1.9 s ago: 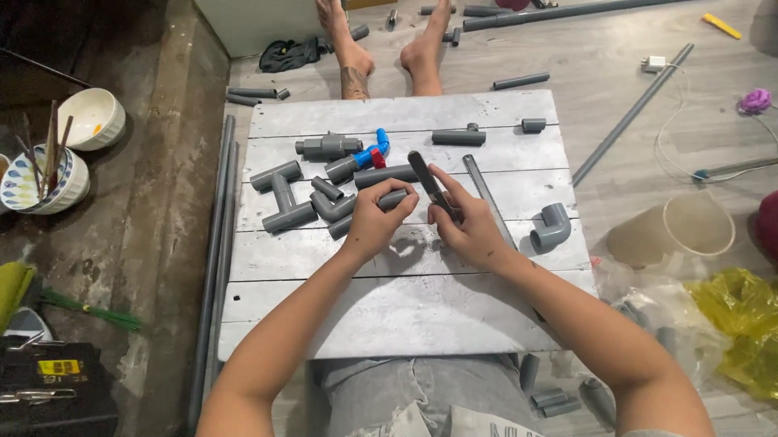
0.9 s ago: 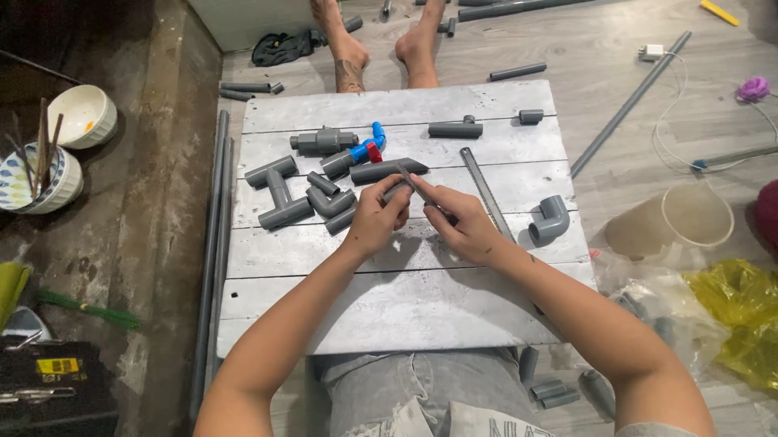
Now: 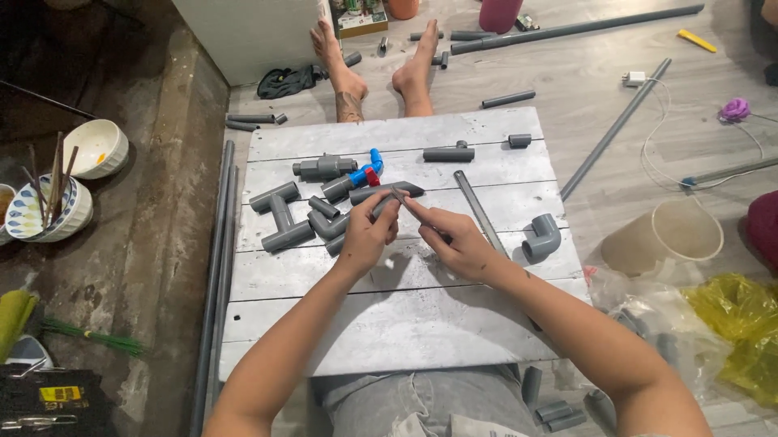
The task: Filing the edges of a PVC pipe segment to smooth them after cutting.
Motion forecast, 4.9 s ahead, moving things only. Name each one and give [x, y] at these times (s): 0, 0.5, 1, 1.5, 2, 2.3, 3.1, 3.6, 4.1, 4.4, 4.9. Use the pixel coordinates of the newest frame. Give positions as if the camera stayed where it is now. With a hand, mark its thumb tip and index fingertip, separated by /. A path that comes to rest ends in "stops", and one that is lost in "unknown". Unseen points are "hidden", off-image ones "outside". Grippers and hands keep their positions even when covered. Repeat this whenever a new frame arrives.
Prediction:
short gray PVC pipe segment: [383, 206] [402, 222] [383, 206] [364, 197] [367, 203] [383, 209] [381, 209] [378, 209] stops
flat black file: [417, 212] [421, 215] [413, 209] [430, 195] [441, 211] [433, 203] [411, 217] [410, 211] [508, 141] [507, 125] [497, 128]
left hand: [399, 203]/[412, 206] [414, 214]/[421, 221] [395, 200]/[406, 197] [363, 185]/[376, 181] [382, 193]/[388, 194] [403, 206]/[404, 202] [393, 210]/[405, 203] [395, 207]/[403, 203] [386, 196]/[392, 196] stops
right hand: [422, 226]/[404, 195] [425, 222]/[407, 191] [423, 232]/[405, 191] [457, 198]/[452, 195] [443, 205]/[430, 197] [445, 213]/[422, 182] [423, 228]/[401, 201] [425, 223]/[403, 193] [490, 184]/[476, 171] [493, 180]/[476, 164] [482, 185]/[472, 166]

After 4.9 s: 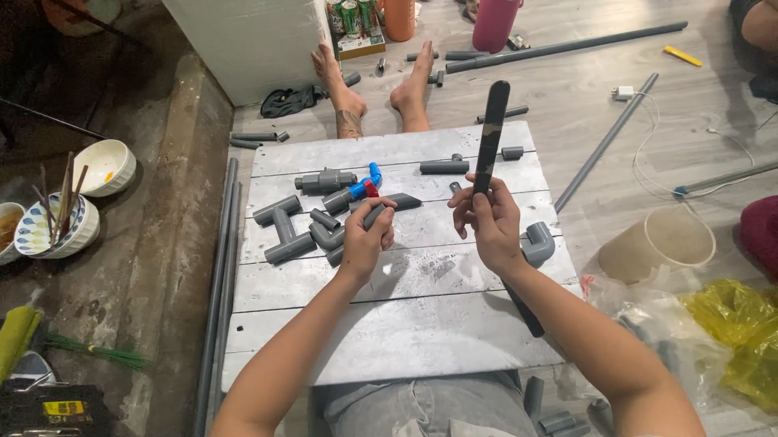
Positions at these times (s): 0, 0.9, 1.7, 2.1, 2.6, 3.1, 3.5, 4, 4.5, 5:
short gray PVC pipe segment: [373, 216] [367, 213] [381, 216] [389, 220] [372, 210] [387, 216] [387, 218] [387, 217] [380, 212] [386, 216]
flat black file: [490, 140] [455, 214] [444, 224] [416, 220] [413, 219] [422, 208] [415, 217] stops
left hand: [390, 208]/[396, 208] [368, 201]/[374, 205] [392, 214]/[402, 208] [402, 217]/[411, 207] [385, 206]/[397, 200] [399, 215]/[406, 207] [402, 215]/[404, 206] stops
right hand: [477, 194]/[467, 176] [455, 200]/[441, 185] [446, 211]/[423, 186] [420, 227]/[404, 200] [423, 229]/[404, 203] [432, 219]/[419, 195] [422, 225]/[403, 202] stops

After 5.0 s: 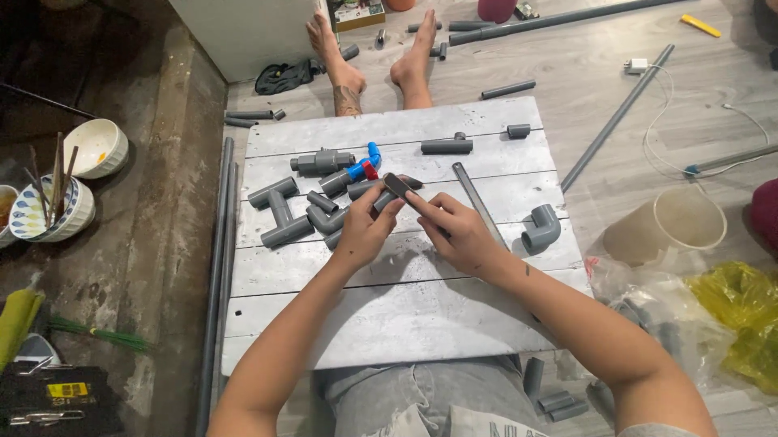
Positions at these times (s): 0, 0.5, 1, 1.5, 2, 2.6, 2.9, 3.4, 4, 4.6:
short gray PVC pipe segment: [384, 200] [381, 199] [392, 206] [376, 199] [394, 212] [398, 217] [384, 203] [390, 207] [384, 203] [378, 203]
left hand: [401, 198]/[404, 183] [407, 200]/[405, 196] [405, 204]/[411, 190] [396, 197]/[408, 189] [405, 206]/[418, 199] [409, 213]/[418, 216] [401, 205]/[407, 200] [406, 208]/[409, 203] [399, 204]/[406, 204] [398, 202]/[406, 203]

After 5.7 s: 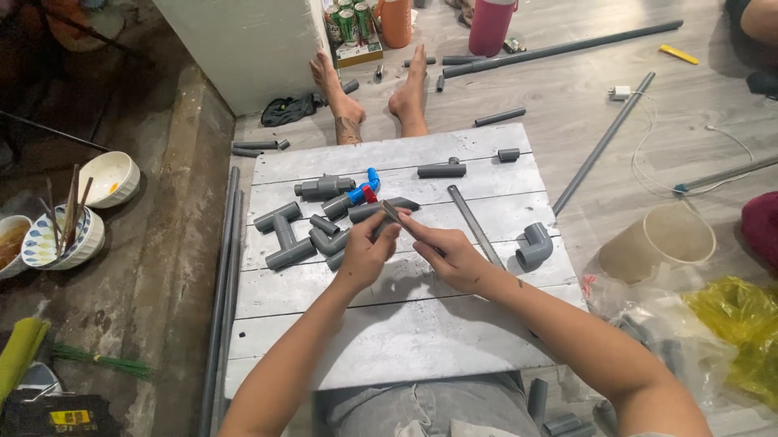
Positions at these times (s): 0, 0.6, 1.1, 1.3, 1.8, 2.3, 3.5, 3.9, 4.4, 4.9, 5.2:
short gray PVC pipe segment: [382, 227] [378, 225] [394, 236] [377, 219] [374, 220] [385, 227] [395, 230] [394, 233] [398, 237] stops
left hand: [400, 224]/[407, 228] [400, 222]/[408, 231] [409, 230]/[410, 248] [382, 213]/[400, 212] [378, 212]/[394, 211] [394, 224]/[406, 222] [404, 232]/[415, 235] [399, 232]/[410, 227] stops

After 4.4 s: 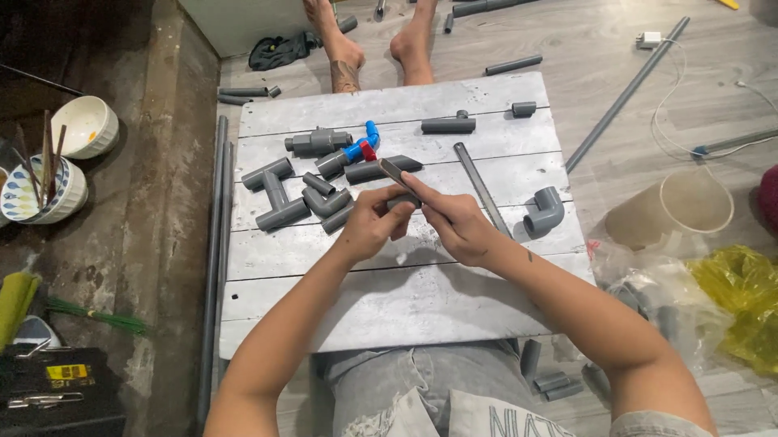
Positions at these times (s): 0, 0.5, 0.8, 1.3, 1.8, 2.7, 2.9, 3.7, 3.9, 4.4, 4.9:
short gray PVC pipe segment: [401, 202] [402, 199] [403, 200] [404, 202] [402, 196] [389, 186] [394, 192] [395, 191] [393, 190] [386, 185] [388, 176]
flat black file: [408, 187] [409, 184] [410, 183] [409, 182] [409, 179] [440, 159] [434, 164] [429, 173] stops
left hand: [406, 201]/[416, 195] [404, 196]/[416, 192] [404, 198]/[415, 194] [404, 197]/[414, 192] [403, 195]/[413, 187] [397, 187]/[413, 174] [396, 192]/[417, 180] [403, 193]/[410, 177] [399, 189]/[405, 174] [392, 184]/[397, 171] [388, 179]/[403, 161]
right hand: [429, 207]/[404, 173] [428, 204]/[404, 169] [429, 203]/[404, 167] [429, 201]/[403, 166] [429, 199]/[401, 164] [457, 180]/[434, 142] [454, 184]/[434, 145] [444, 188]/[424, 155] stops

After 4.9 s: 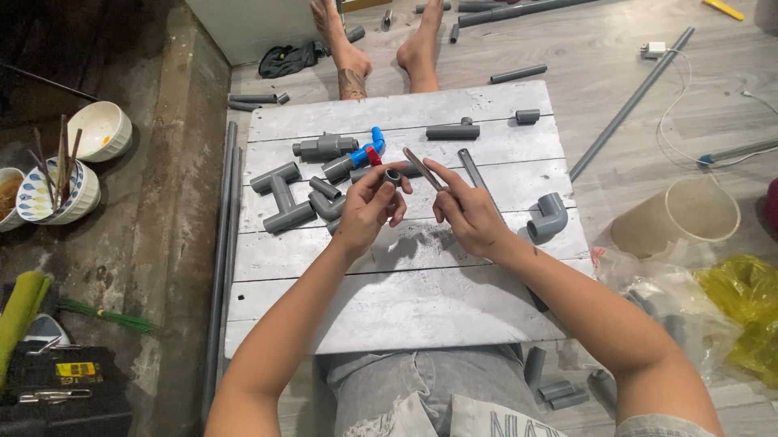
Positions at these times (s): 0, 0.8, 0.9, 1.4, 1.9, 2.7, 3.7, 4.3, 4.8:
short gray PVC pipe segment: [390, 180] [390, 184] [400, 193] [395, 188] [386, 186] [408, 200] [397, 191] [429, 180] [445, 175]
flat black file: [428, 176] [413, 189] [411, 185] [410, 184] [407, 189] [418, 183] [418, 225] stops
left hand: [390, 182]/[406, 165] [401, 186]/[412, 178] [407, 192]/[418, 186] [411, 191]/[420, 189] [405, 188]/[411, 191] [420, 198]/[424, 202] [406, 189]/[410, 172] [422, 211]/[417, 199] [420, 215]/[421, 215]
right hand: [444, 192]/[424, 161] [428, 206]/[409, 172] [428, 208]/[408, 173] [428, 208]/[408, 170] [425, 224]/[404, 172] [430, 213]/[410, 162] [425, 213]/[412, 171] [436, 189]/[428, 165] [455, 173]/[448, 156]

